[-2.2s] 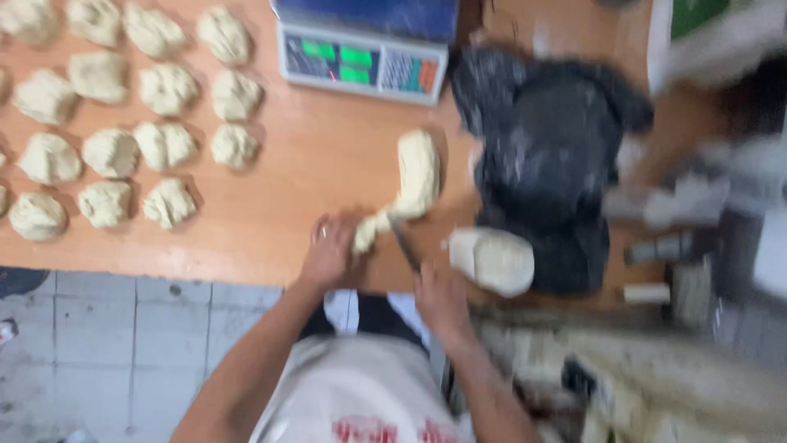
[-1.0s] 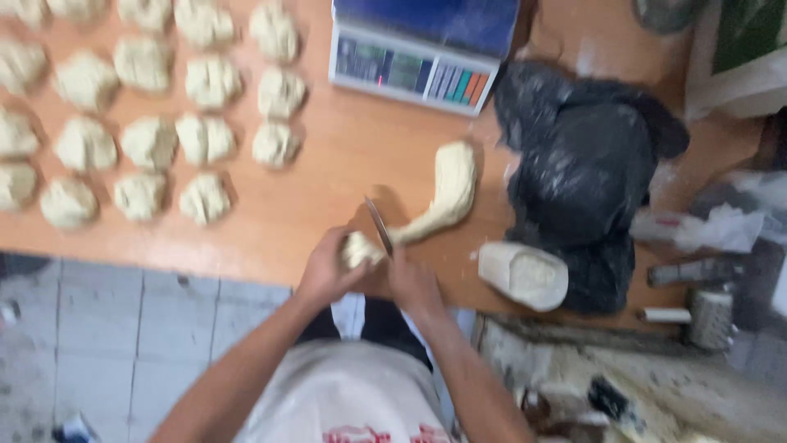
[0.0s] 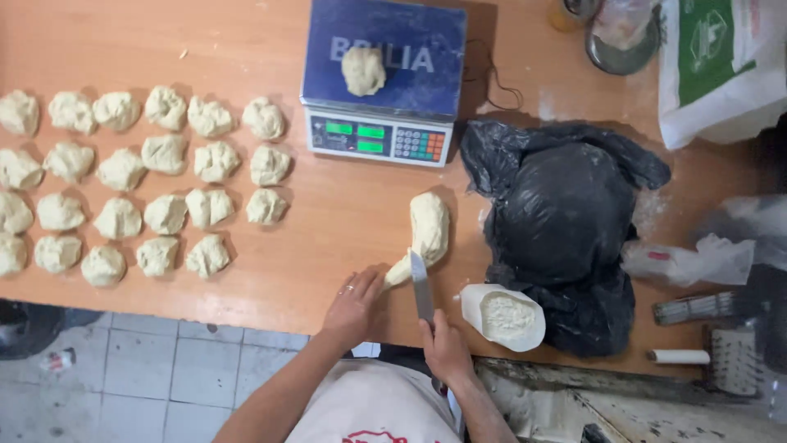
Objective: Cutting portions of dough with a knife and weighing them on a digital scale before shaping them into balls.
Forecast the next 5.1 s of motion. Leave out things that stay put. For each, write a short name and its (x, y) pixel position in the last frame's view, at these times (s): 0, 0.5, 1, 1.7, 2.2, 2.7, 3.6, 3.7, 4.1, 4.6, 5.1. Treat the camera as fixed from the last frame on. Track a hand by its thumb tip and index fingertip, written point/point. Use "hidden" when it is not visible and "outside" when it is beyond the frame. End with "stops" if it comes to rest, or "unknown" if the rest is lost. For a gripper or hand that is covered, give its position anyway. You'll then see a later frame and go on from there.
kitchen knife: (423, 298) (417, 324) (406, 237) (426, 211) (416, 294) (460, 304) (429, 241) (404, 266) (474, 331) (474, 335) (464, 336)
long strip of dough: (425, 237) (427, 245) (412, 240) (412, 240) (412, 240) (412, 240) (410, 233) (397, 237) (327, 272) (249, 280) (379, 264)
dough portion: (364, 70) (364, 70) (364, 70) (325, 148) (285, 206) (246, 262) stops
left hand: (377, 312)/(378, 280) (377, 289)/(369, 271) (364, 248)/(359, 226) (301, 134)/(326, 128) (327, 244)/(330, 224) (347, 257)/(337, 234) (418, 181)/(418, 198) (394, 183)/(404, 193) (335, 269)/(331, 245) (273, 298)/(270, 268) (389, 317)/(393, 291)
right hand: (422, 326)/(430, 326) (409, 336)/(414, 340) (400, 247)/(410, 239) (422, 231)/(429, 219) (412, 317)/(420, 325) (452, 308)/(455, 313) (427, 270)/(435, 267) (419, 295)/(426, 291) (462, 351)/(467, 342) (465, 353)/(463, 356) (458, 357)/(461, 353)

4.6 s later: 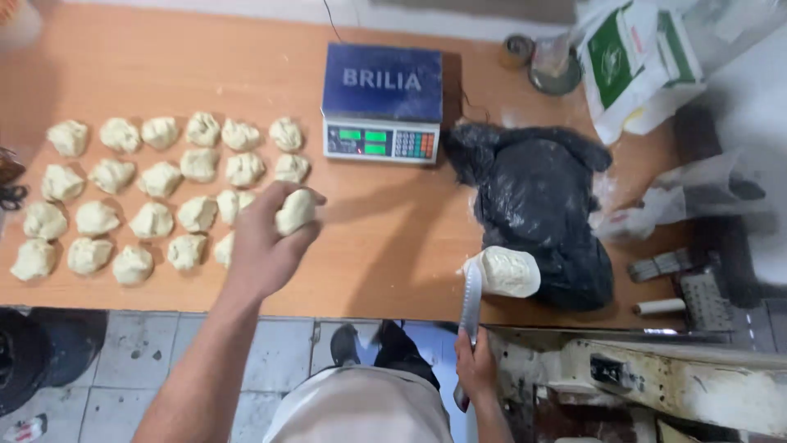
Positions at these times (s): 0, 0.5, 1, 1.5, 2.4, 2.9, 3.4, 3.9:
kitchen knife: (470, 315) (460, 320) (443, 305) (419, 303) (382, 303) (417, 325) (431, 296) (410, 294)
long strip of dough: (295, 212) (382, 252) (401, 237) (380, 248) (391, 251) stops
dough portion: hidden hidden hidden hidden hidden (334, 218) (374, 67) (376, 81)
left hand: (316, 225)/(314, 202) (392, 300)/(395, 275) (387, 265)/(387, 240) (355, 285)/(327, 253) (361, 300)/(361, 280) (335, 220)/(336, 199) (373, 82)/(372, 53) (360, 295)/(353, 265)
right hand: (463, 332)/(461, 337) (456, 339)/(459, 338) (438, 326)/(441, 330) (418, 320)/(423, 316) (397, 328)/(400, 323) (417, 345)/(425, 338) (432, 312)/(439, 311) (410, 313)/(415, 312)

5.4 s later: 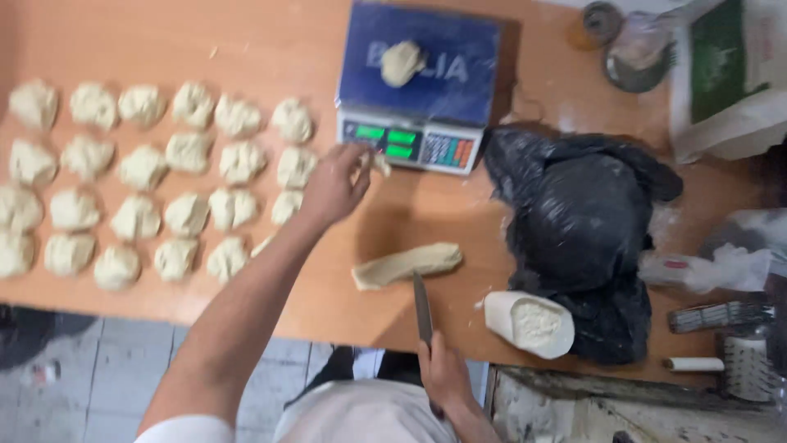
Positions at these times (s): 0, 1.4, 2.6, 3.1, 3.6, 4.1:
kitchen knife: (423, 320) (449, 347) (369, 316) (416, 308) (417, 286) (404, 294)
left hand: (367, 171)/(370, 148) (287, 327)/(294, 345) (346, 284)/(343, 276) (385, 85)/(371, 56) (354, 217)/(342, 186) (315, 296)/(312, 280)
right hand: (421, 342)/(431, 335) (443, 360)/(431, 368) (370, 333)/(382, 338) (419, 331)/(426, 336) (420, 310)/(426, 317) (406, 313)/(410, 320)

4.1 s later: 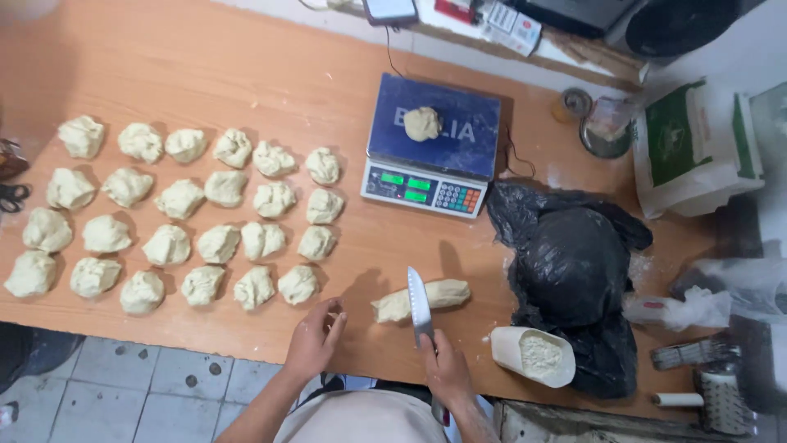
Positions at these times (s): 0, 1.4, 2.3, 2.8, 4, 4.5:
kitchen knife: (422, 320) (447, 281) (483, 263) (492, 254) (416, 335) (417, 346)
dough portion: (422, 123) (422, 123) (362, 180) (380, 198) (356, 171) (356, 171)
left hand: (343, 316)/(339, 302) (363, 245)/(358, 232) (345, 167)/(346, 158) (381, 193)/(369, 176) (398, 332)/(393, 303) (383, 344)/(354, 304)
right hand: (424, 337)/(427, 346) (444, 291)/(445, 301) (477, 277)/(478, 278) (490, 266)/(498, 267) (423, 365)/(429, 365) (434, 379)/(436, 372)

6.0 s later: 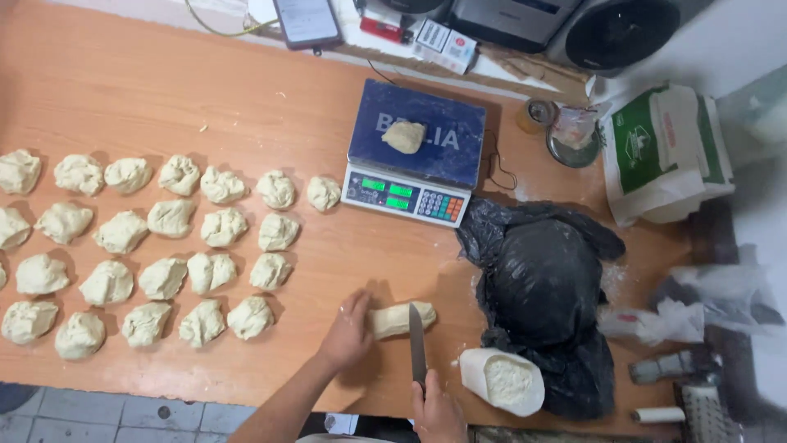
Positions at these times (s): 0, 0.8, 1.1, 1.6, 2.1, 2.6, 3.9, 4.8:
kitchen knife: (418, 357) (372, 328) (410, 352) (427, 351) (406, 352) (406, 351) (427, 341) (412, 363)
left hand: (364, 328)/(369, 293) (358, 331)/(362, 316) (374, 204)/(372, 177) (395, 215)/(376, 191) (367, 351)/(359, 332) (387, 342)/(375, 316) (402, 125)/(379, 74) (386, 336)/(378, 325)
right hand: (414, 387)/(425, 380) (379, 368)/(386, 362) (407, 384)/(417, 380) (422, 377)/(434, 366) (403, 380)/(415, 374) (405, 383)/(416, 377) (421, 364)/(435, 361) (406, 392)/(418, 387)

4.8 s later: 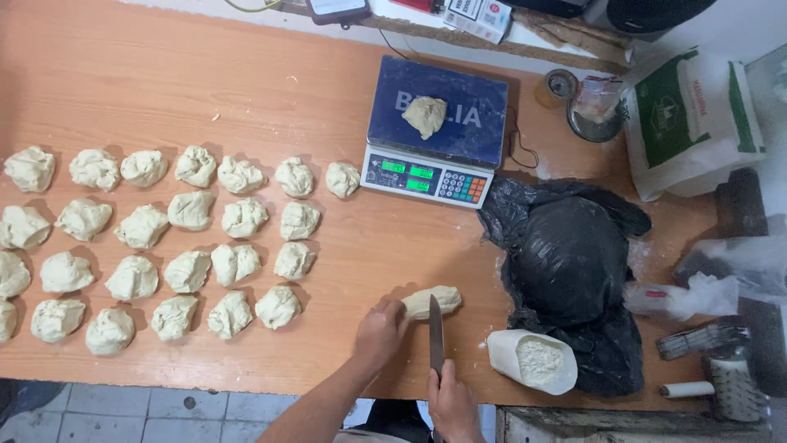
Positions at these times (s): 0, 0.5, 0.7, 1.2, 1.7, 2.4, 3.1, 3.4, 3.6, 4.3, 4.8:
kitchen knife: (437, 346) (429, 339) (424, 317) (401, 319) (455, 315) (442, 319) (464, 235) (450, 163) (428, 174) (453, 311) (432, 311)
dough portion: (425, 116) (425, 116) (425, 116) (425, 116) (425, 116) (425, 116) (425, 116) (434, 118) (391, 130) (335, 221) (335, 221)
left hand: (410, 320)/(401, 310) (400, 318)/(395, 313) (397, 320)/(395, 311) (391, 314)/(386, 306) (420, 110)/(417, 103) (380, 328)/(375, 317) (411, 163)/(391, 141) (408, 104)/(397, 100) (361, 114)/(386, 103) (378, 257)/(361, 226) (425, 324)/(425, 296)
right hand: (432, 374)/(443, 369) (426, 365)/(435, 365) (420, 341)/(430, 341) (420, 353)/(424, 347) (454, 336)/(463, 337) (440, 344)/(450, 343) (459, 245)/(458, 250) (446, 171)/(454, 173) (438, 200)/(439, 195) (458, 339)/(465, 334) (448, 350)/(449, 345)

